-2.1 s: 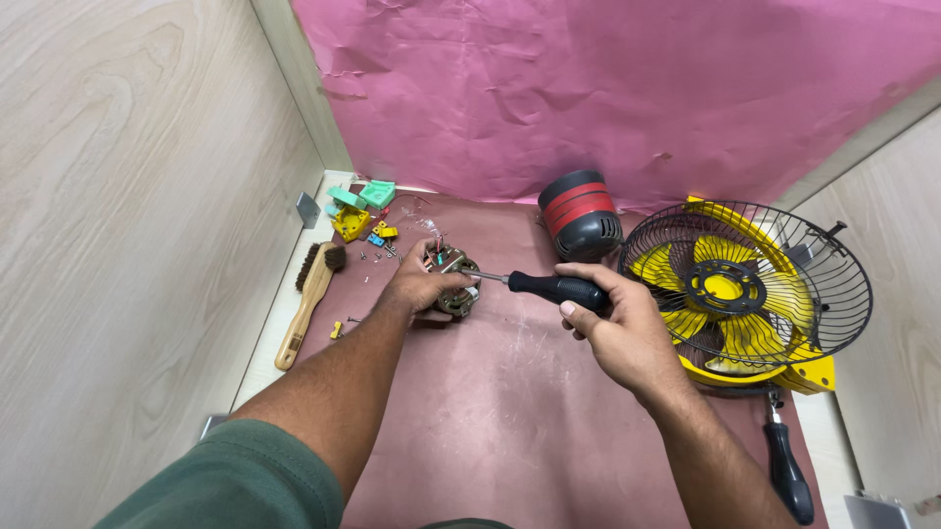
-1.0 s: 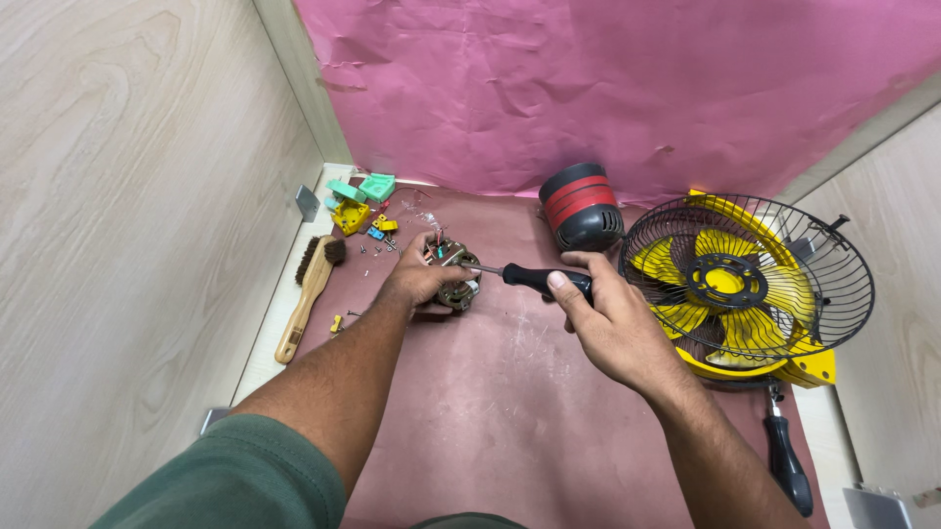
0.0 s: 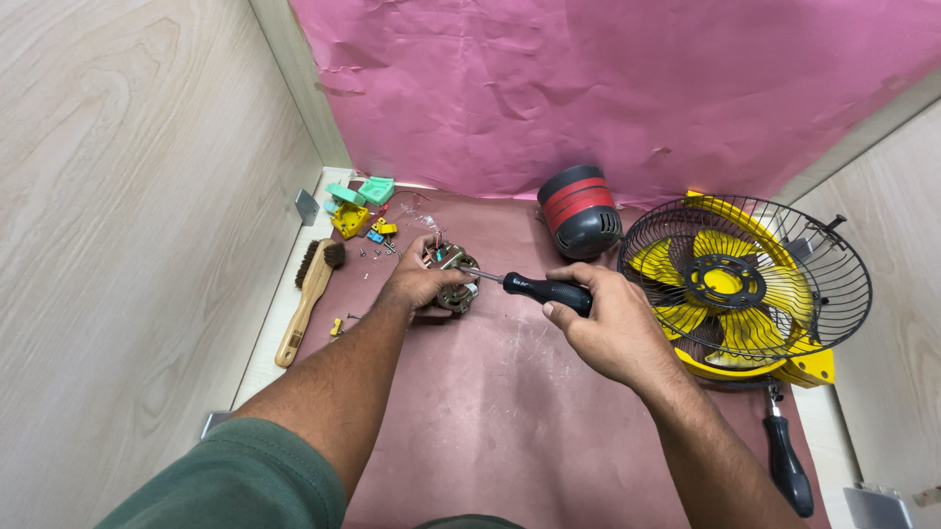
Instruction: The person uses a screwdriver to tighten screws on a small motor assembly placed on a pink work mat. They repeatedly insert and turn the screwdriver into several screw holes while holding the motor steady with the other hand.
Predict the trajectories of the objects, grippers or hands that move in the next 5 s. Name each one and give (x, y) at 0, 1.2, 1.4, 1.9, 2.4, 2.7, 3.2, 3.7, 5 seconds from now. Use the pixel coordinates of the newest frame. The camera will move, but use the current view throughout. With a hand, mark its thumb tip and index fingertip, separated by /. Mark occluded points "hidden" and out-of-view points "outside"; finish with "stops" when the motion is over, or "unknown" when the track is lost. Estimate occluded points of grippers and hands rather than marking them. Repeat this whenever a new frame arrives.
right hand: (546, 308)/(553, 273) (549, 297)/(546, 273) (543, 304)/(529, 269) (562, 298)/(565, 274) (562, 277)/(570, 273) (560, 297)/(561, 270) (568, 280)/(572, 285) (562, 278)/(571, 255) (556, 294)/(565, 272)

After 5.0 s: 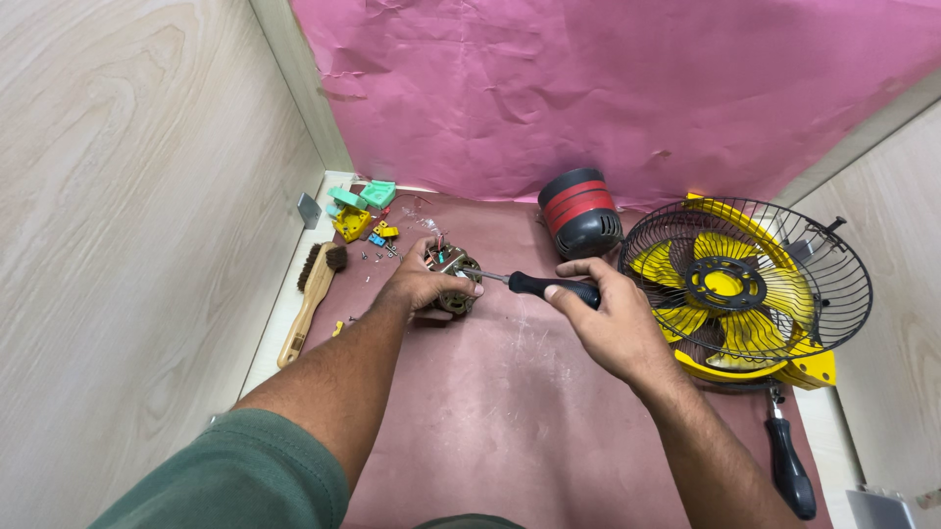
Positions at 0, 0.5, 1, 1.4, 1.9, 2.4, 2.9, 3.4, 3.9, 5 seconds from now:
black-handled screwdriver: (540, 287) (531, 296) (535, 295) (534, 293) (534, 292) (536, 295) (539, 293) (561, 295) (565, 332) (557, 336)
curved metal link: hidden hidden hidden hidden hidden hidden hidden (495, 321) (495, 321) (477, 336)
left hand: (479, 292)/(438, 241) (478, 292)/(438, 241) (477, 293)/(437, 242) (477, 293)/(436, 242) (478, 293)/(436, 241) (477, 293)/(436, 242) (478, 291)/(436, 239) (474, 312)/(456, 241) (457, 330)/(414, 259) (485, 357)/(477, 354)
right hand: (556, 296)/(564, 274) (555, 325)/(541, 271) (558, 319)/(545, 288) (555, 291)/(553, 296) (546, 305)/(556, 284) (549, 323)/(545, 275) (559, 296)/(553, 280) (587, 311)/(580, 296) (576, 364)/(569, 338) (558, 375)/(553, 360)

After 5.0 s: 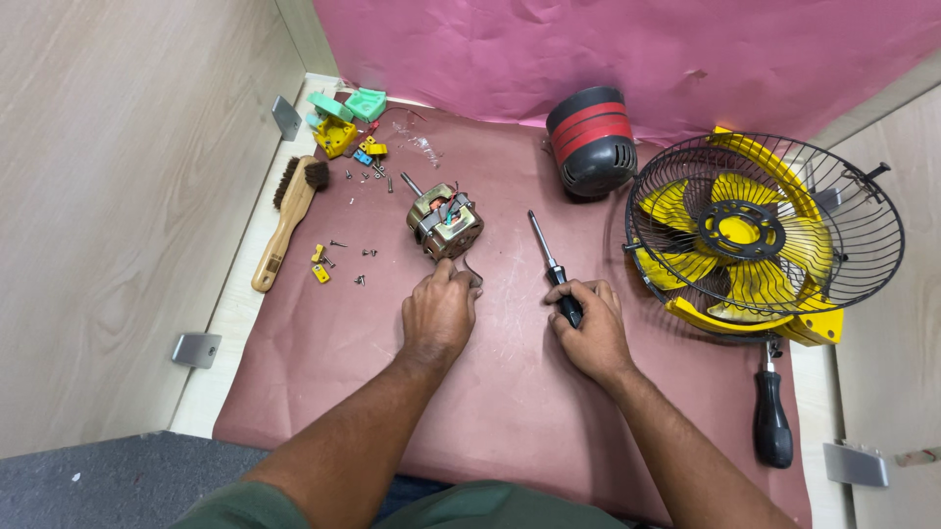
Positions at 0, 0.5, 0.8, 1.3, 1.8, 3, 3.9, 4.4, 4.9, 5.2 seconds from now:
small metal fan motor: (444, 222) (444, 222) (444, 222) (444, 222) (444, 222) (445, 215) (454, 241) stops
curved metal link: (470, 270) (432, 282) (392, 272) (373, 236) (368, 215) (348, 218) stops
left hand: (478, 293)/(469, 289) (428, 303)/(424, 294) (399, 294)/(392, 286) (378, 244)/(378, 236) (362, 240)/(373, 230) (460, 257)/(422, 181) (469, 286)/(453, 244) (453, 289)/(419, 238) (434, 243)/(429, 248) (441, 246)/(426, 248)

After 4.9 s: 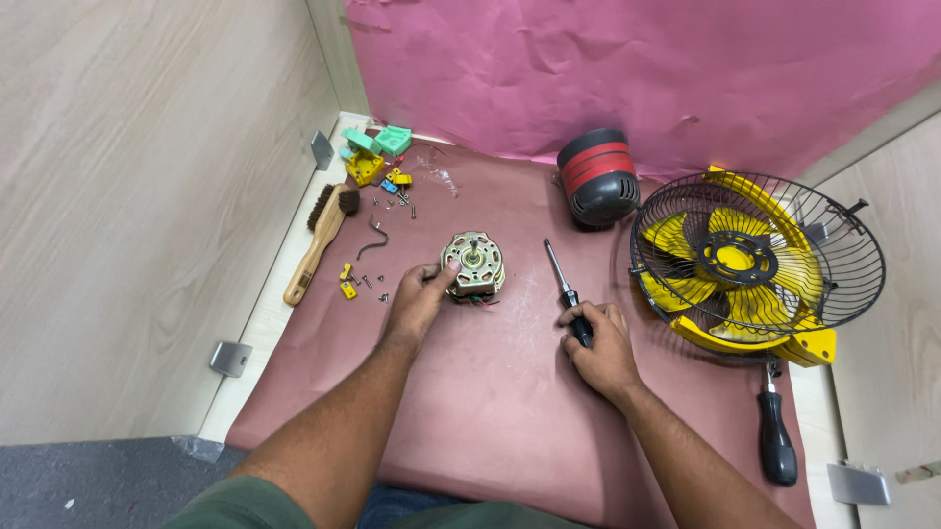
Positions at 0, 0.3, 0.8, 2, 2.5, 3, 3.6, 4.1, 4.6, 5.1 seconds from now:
black-handled screwdriver: (570, 300) (572, 301) (571, 301) (567, 264) (540, 203) (515, 209) (508, 217) (494, 207) stops
small metal fan motor: (472, 266) (474, 268) (475, 270) (479, 265) (486, 247) stops
left hand: (454, 264)/(448, 271) (460, 268)/(445, 270) (463, 275)/(449, 277) (468, 264)/(453, 267) (484, 244)/(460, 251) (481, 246)/(460, 252) stops
right hand: (568, 341)/(564, 323) (570, 341)/(566, 326) (568, 343)/(568, 325) (565, 268)/(602, 233) (530, 217)/(570, 149) (506, 222)/(534, 162) (492, 235)/(516, 178) (476, 220)/(492, 168) (478, 225)/(475, 175) (472, 212)/(478, 175)

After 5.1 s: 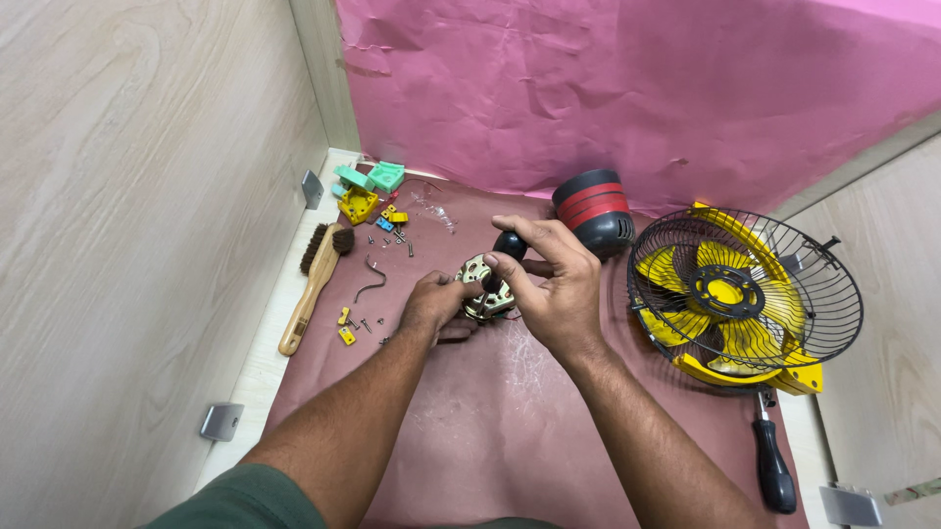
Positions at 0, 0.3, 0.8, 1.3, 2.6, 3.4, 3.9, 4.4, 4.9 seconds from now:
right hand: (489, 256)/(495, 220) (504, 261)/(506, 219) (509, 258)/(505, 219) (500, 251)/(499, 219) (498, 254)/(502, 219) (501, 258)/(494, 232) (501, 252)/(496, 236) (499, 250)/(495, 230) (509, 245)/(497, 223)

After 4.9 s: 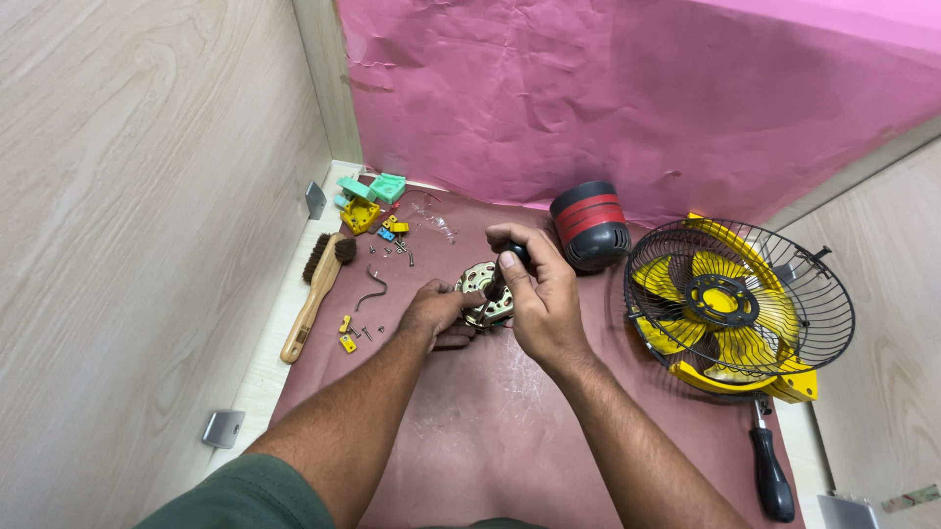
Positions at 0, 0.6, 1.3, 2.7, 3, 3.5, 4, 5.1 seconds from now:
right hand: (505, 255)/(493, 233) (496, 254)/(488, 239) (511, 257)/(500, 230) (505, 272)/(498, 229) (493, 263)/(496, 235) (498, 260)/(494, 232) (507, 273)/(483, 243) (520, 266)/(513, 231)

